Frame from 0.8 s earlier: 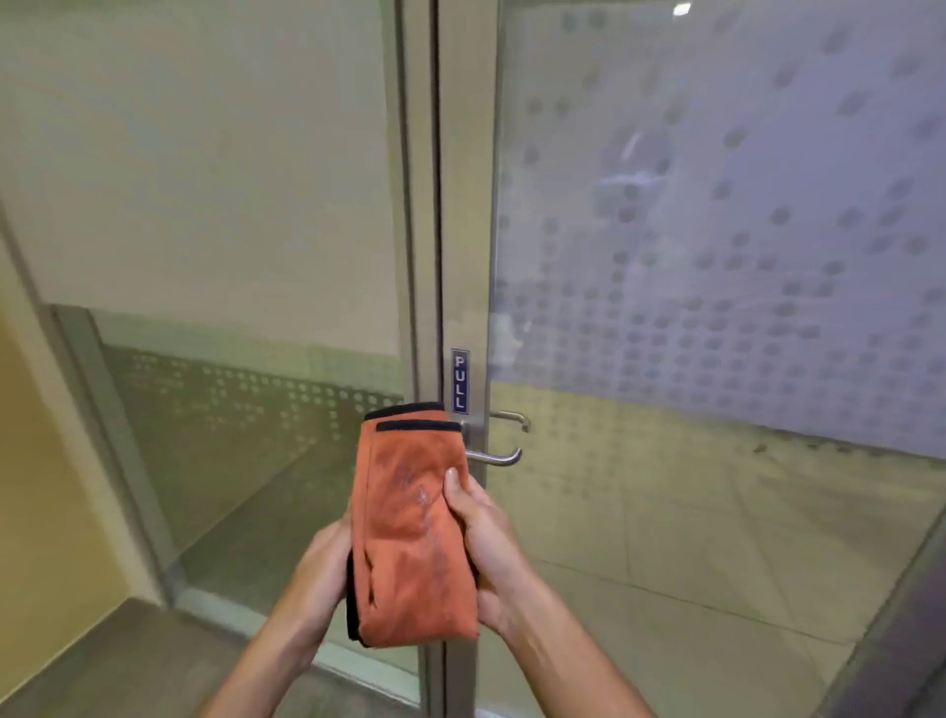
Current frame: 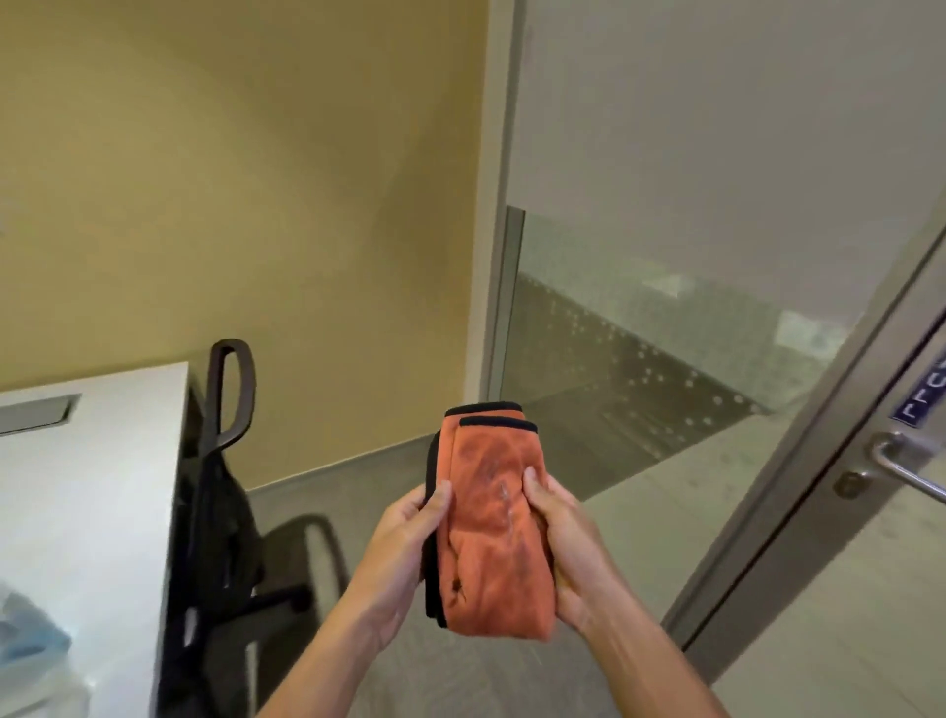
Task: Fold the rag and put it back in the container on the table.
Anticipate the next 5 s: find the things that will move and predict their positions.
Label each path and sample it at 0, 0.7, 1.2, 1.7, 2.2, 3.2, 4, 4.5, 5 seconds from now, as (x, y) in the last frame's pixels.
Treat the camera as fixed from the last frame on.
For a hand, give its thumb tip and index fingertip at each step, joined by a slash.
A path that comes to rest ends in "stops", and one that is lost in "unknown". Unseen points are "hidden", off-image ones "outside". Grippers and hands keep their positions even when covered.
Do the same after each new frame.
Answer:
orange rag with black trim: (492, 521) (286, 614) outside outside outside outside outside outside outside
left hand: (464, 483)/(485, 497) (277, 606)/(256, 591) (53, 712)/(38, 710) outside outside outside outside outside outside
right hand: (525, 472)/(496, 471) (272, 579)/(273, 548) outside/(48, 698) outside/(26, 580) outside outside/(26, 647) outside (17, 681)/(10, 670) (76, 695)/(63, 684)

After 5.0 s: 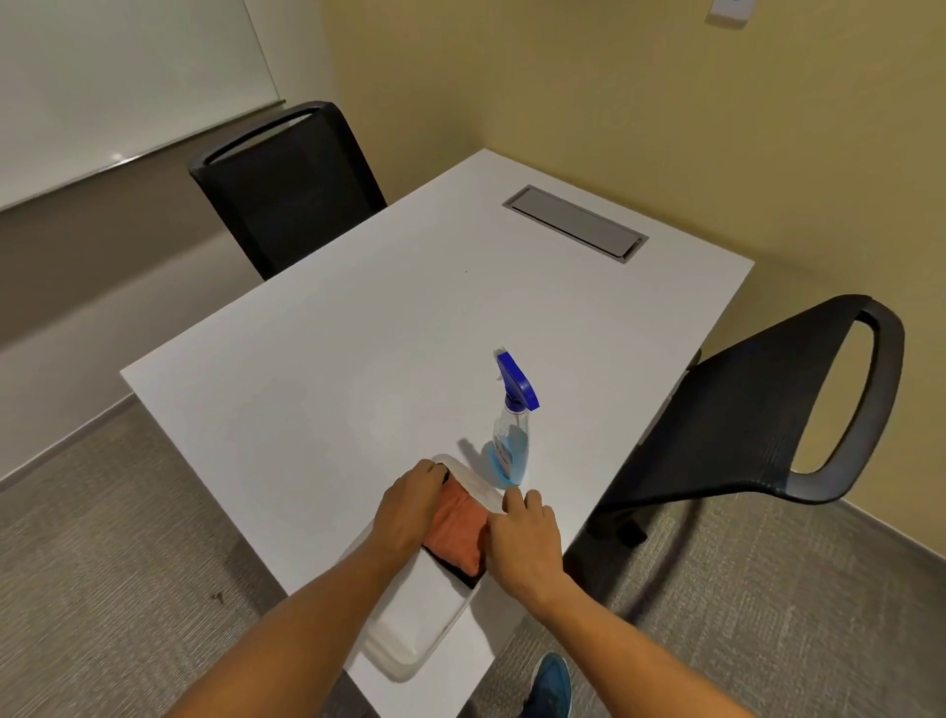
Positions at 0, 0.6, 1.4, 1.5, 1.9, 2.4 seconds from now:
spray bottle with blue nozzle: (511, 428) (512, 428) (448, 446) (424, 470) (385, 576) (383, 587)
clear plastic container: (429, 577) (429, 577) (417, 585) (416, 586) (419, 569) (404, 576)
left hand: (444, 476)/(445, 487) (341, 561)/(308, 538) (335, 574)/(337, 561) (335, 573)/(337, 561) (331, 577)/(338, 558) (318, 565)/(325, 549)
right hand: (503, 568)/(504, 553) (493, 431)/(521, 398) (426, 464)/(448, 430) (409, 486)/(430, 453) (365, 597)/(394, 565) (363, 618)/(385, 567)

